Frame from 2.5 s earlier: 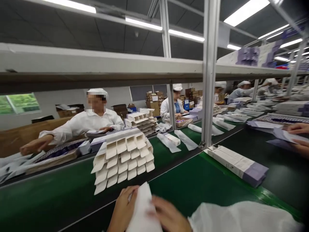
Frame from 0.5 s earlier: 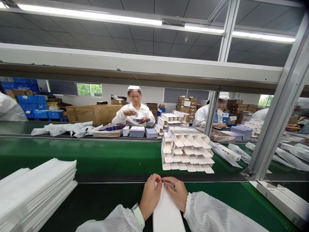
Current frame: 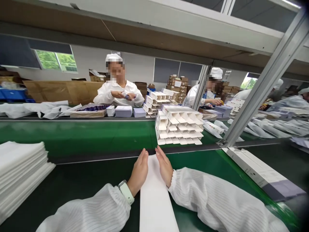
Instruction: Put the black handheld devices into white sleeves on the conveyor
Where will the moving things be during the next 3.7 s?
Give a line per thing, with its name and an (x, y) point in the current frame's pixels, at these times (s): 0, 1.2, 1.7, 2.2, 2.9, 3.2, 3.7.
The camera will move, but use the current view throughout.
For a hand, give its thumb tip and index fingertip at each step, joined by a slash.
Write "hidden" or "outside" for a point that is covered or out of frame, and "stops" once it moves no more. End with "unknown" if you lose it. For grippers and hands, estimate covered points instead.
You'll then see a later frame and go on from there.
small stack of white foam sleeves: (156, 197) hidden hidden (146, 182) (153, 199) (154, 199) (156, 201)

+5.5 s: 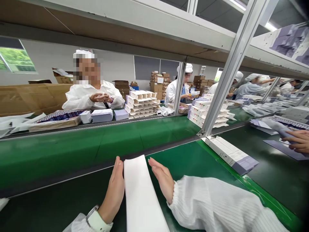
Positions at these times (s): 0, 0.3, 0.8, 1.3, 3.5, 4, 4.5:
small stack of white foam sleeves: (141, 196) (141, 187) (136, 169) (137, 170) (144, 186) (143, 185) (140, 186)
left hand: (120, 161)/(118, 155) (129, 167)/(122, 159) unknown
right hand: (154, 164)/(150, 157) (146, 162)/(145, 156) (134, 172)/(130, 163) (138, 171)/(133, 161) unknown

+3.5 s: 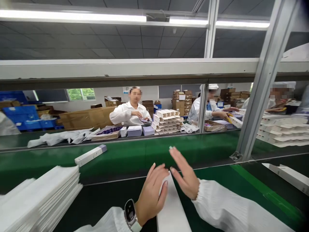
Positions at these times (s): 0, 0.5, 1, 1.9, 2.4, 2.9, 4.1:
small stack of white foam sleeves: (171, 210) (171, 206) (169, 203) stops

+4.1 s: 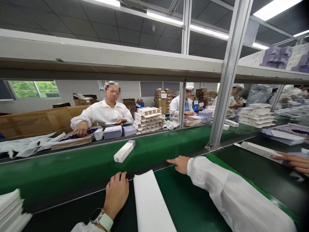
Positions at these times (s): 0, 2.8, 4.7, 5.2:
right hand: (178, 167)/(168, 161) (164, 155)/(165, 156) unknown

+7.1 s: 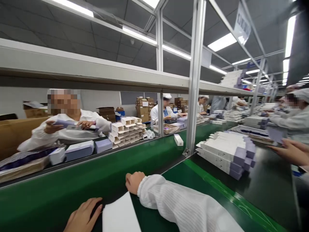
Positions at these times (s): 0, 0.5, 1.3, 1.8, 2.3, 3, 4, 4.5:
right hand: (128, 181)/(128, 179) (125, 183)/(127, 181) (133, 173)/(133, 172) (135, 173)/(131, 167) (132, 173)/(129, 171) (132, 173)/(131, 170) (134, 166)/(132, 165) (124, 179)/(123, 182)

